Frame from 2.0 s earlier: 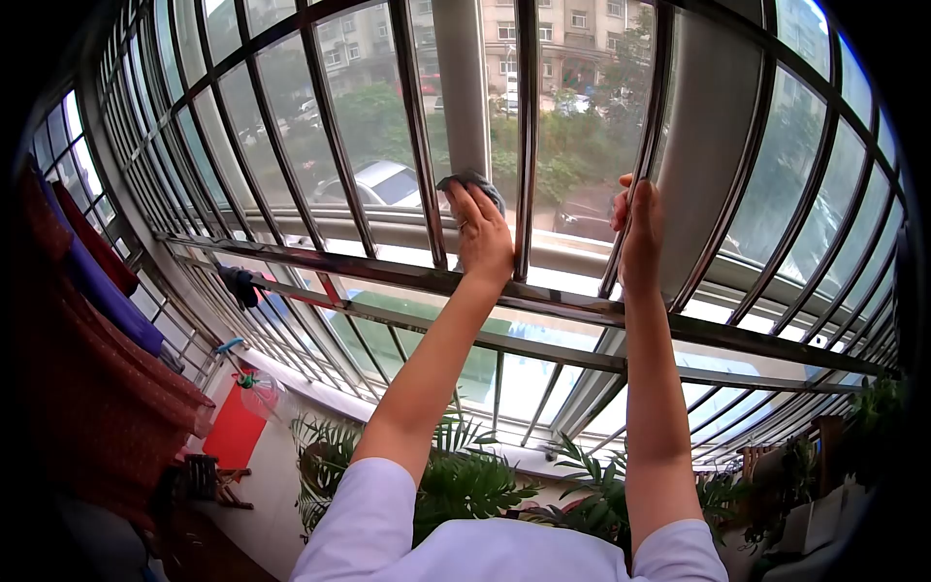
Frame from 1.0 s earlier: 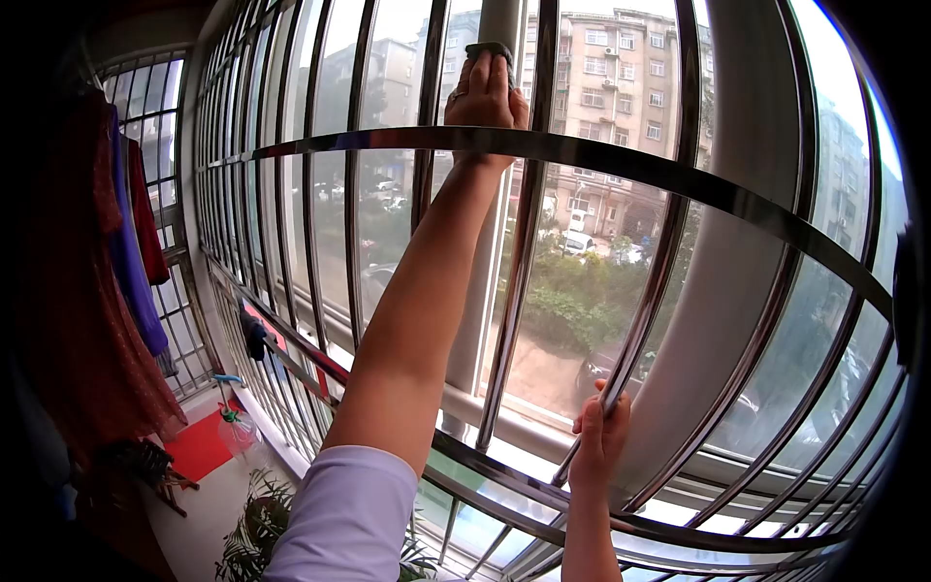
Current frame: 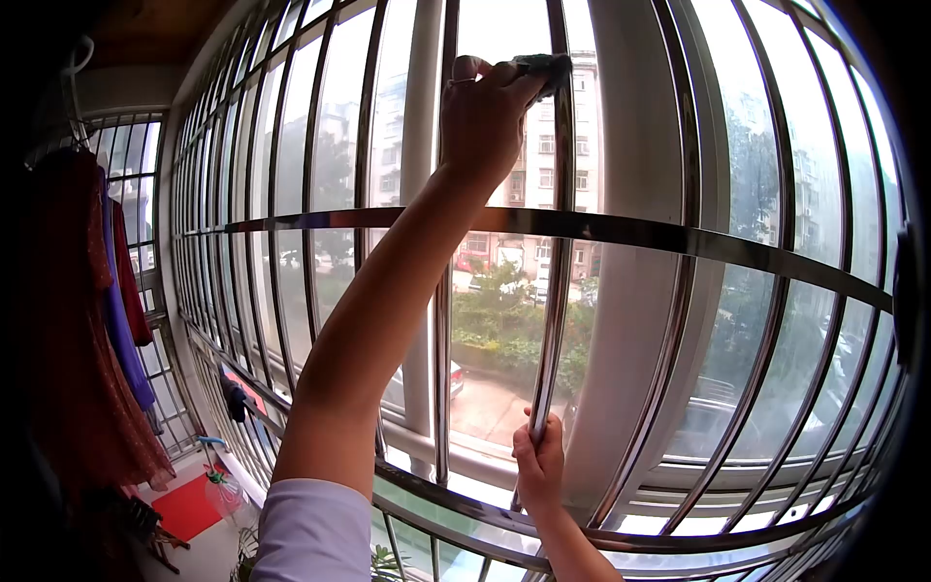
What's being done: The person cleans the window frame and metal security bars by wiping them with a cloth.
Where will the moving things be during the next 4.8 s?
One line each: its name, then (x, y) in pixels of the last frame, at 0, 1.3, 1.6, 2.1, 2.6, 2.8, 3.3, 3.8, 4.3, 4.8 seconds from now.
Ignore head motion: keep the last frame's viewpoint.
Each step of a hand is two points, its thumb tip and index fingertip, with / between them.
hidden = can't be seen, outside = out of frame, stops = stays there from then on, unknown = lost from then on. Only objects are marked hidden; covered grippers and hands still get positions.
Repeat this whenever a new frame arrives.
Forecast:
gray cleaning cloth: (541, 73) (498, 32) outside outside (604, 66) (594, 14) outside (631, 55) outside outside
left hand: (517, 98)/(544, 74) (507, 71)/(519, 45) (546, 1)/outside (630, 31)/outside (650, 125)/(624, 75) (648, 62)/(625, 30) (629, 8)/outside (660, 145)/(656, 100) (642, 38)/(638, 24) (661, 5)/outside
right hand: (518, 432)/(527, 415) (519, 433)/(526, 416) (520, 436)/(526, 418) (519, 436)/(525, 417) (522, 431)/(530, 416) (519, 435)/(528, 417) (515, 433)/(527, 437) stops

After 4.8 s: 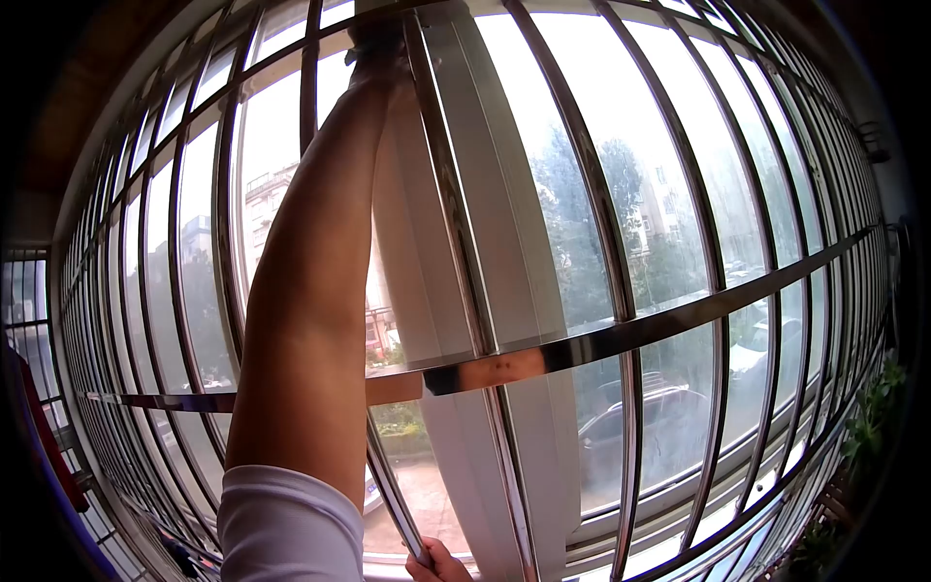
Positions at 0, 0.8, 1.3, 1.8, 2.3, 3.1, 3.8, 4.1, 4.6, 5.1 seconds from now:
gray cleaning cloth: (372, 47) (415, 132) (414, 229) (369, 101) (370, 42) (370, 86) (393, 211) (379, 151) (370, 96) (411, 239)
left hand: (441, 68)/(424, 35) (444, 193)/(461, 158) (443, 312)/(457, 264) (431, 151)/(421, 107) (427, 60)/(406, 38) (436, 144)/(428, 105) (448, 292)/(441, 241) (435, 213)/(426, 171) (386, 139)/(417, 100) (402, 287)/(446, 268)
right hand: (407, 560)/(415, 559) (413, 555)/(413, 535) (413, 551)/(414, 533) (410, 556)/(412, 535) (402, 566)/(409, 561) (407, 557)/(414, 553) (414, 553)/(413, 534) stops

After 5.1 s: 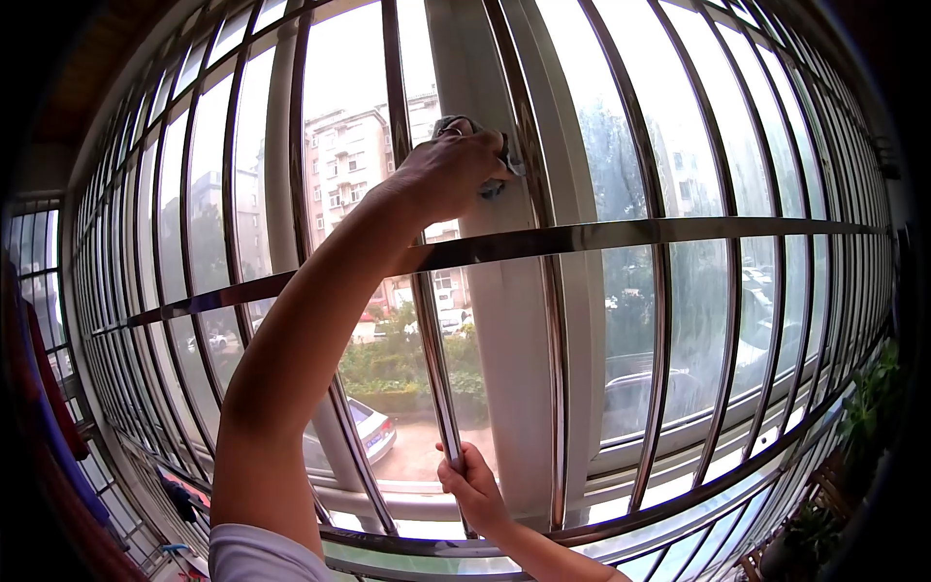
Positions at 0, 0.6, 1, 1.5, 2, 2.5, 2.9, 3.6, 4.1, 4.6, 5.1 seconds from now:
gray cleaning cloth: (477, 145) (442, 152) (479, 281) (508, 272) (544, 382) (522, 430) (562, 517) (595, 381) (590, 410) (586, 343) (586, 363)
left hand: (465, 186)/(505, 175) (423, 186)/(459, 160) (506, 341)/(518, 295) (535, 326)/(553, 279) (532, 430)/(552, 422) (530, 469)/(538, 461) (562, 553)/(571, 544) (454, 433)/(462, 425) (459, 433)/(461, 423) (465, 440)/(462, 424) (469, 445)/(459, 421)
right hand: (441, 469)/(438, 449) (439, 466)/(438, 446) (442, 462)/(442, 448) (439, 463)/(439, 449) (443, 506)/(457, 471) (610, 512)/(604, 501) (588, 520)/(578, 490) (569, 421)/(574, 385) (576, 428)/(596, 390) (580, 353)/(594, 320) (570, 372)/(591, 344)

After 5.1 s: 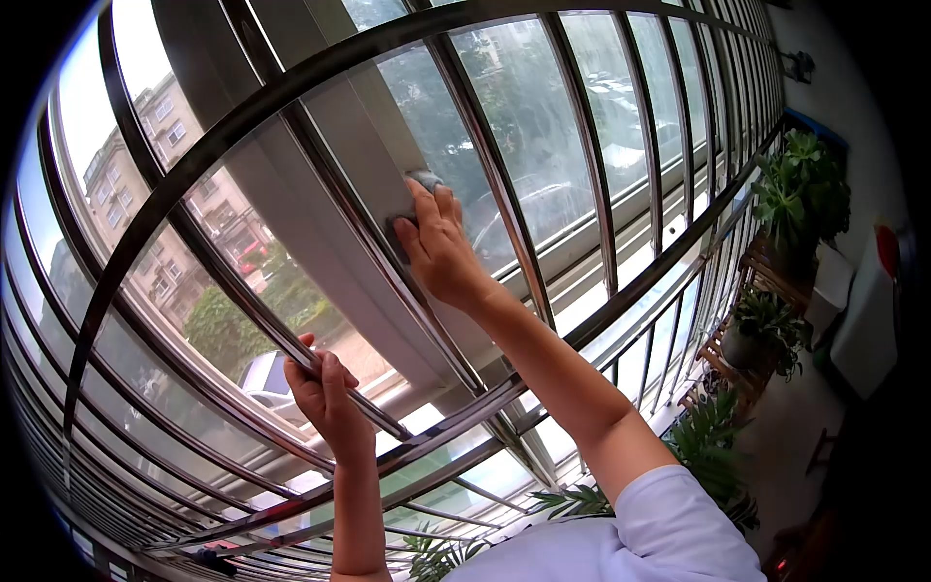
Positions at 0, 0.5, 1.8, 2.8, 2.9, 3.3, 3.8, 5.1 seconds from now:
gray cleaning cloth: (416, 208) (461, 299) (480, 211) (265, 454) (258, 481) (271, 481) (293, 467) (277, 501)
sliding glass window sash: (163, 276) (163, 276) (163, 276) (163, 276) (163, 276) (163, 276) (183, 311) (127, 421)
left hand: (330, 356)/(310, 335) (330, 356)/(309, 335) (331, 362)/(306, 335) (285, 511)/(268, 451) (285, 507)/(271, 473) (276, 491)/(264, 486) (300, 475)/(287, 471) (279, 508)/(268, 505)
right hand: (400, 225)/(415, 186) (461, 284)/(456, 259) (461, 219)/(486, 185) (289, 483)/(250, 458) (279, 507)/(235, 478) (312, 419)/(308, 369) (339, 390)/(339, 324) (263, 440)/(270, 371)

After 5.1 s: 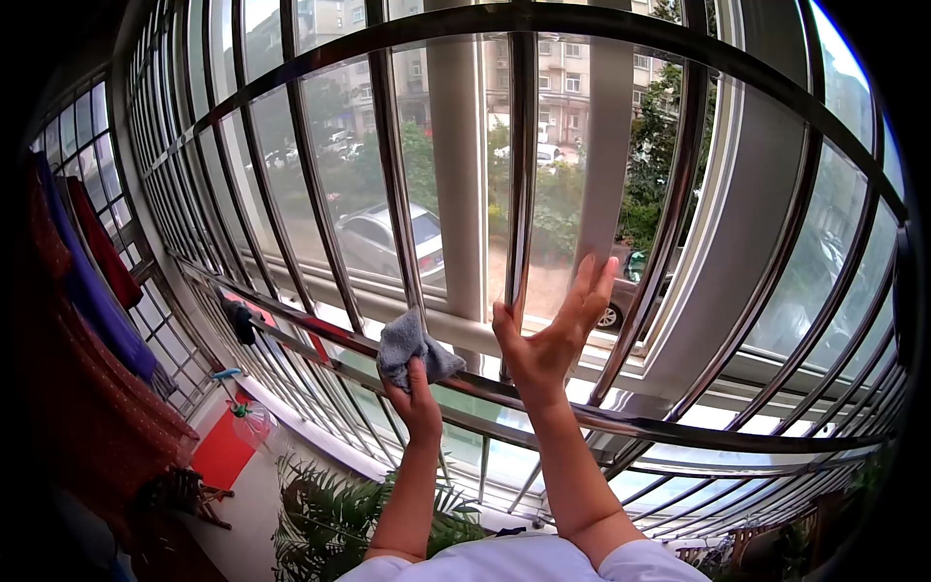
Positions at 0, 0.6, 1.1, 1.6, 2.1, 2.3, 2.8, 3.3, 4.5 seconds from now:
gray cleaning cloth: (413, 352) (462, 296) (458, 245) (460, 224) (465, 89) (456, 3) (461, 41) (465, 276) outside
sliding glass window sash: (422, 145) (330, 136) stops
left hand: (412, 360)/(397, 346) (468, 320)/(473, 292) (449, 242)/(451, 230) (442, 240)/(443, 200) (481, 99)/(434, 59) (469, 8)/outside (472, 58)/(434, 18) (484, 291)/(430, 256) outside
right hand: (504, 303)/(592, 257) (497, 307)/(500, 271) (492, 312)/(501, 288) (494, 314)/(497, 304) (494, 314)/(499, 303) (492, 317)/(498, 312) (491, 320)/(496, 313) (496, 336)/(506, 300) (610, 338)/(619, 300)

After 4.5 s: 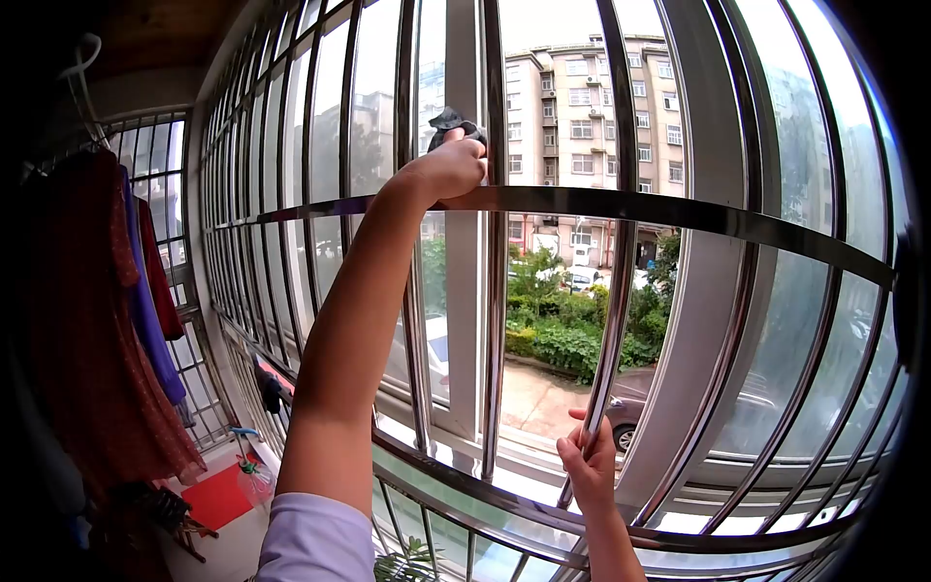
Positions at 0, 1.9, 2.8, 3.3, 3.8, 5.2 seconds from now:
gray cleaning cloth: (454, 131) (462, 149) (459, 141) (460, 168) (460, 181) (530, 450)
left hand: (473, 169)/(480, 163) (438, 149)/(446, 143) (444, 121)/(452, 119) (431, 142)/(435, 139) (453, 170)/(443, 162) (516, 435)/(522, 433)

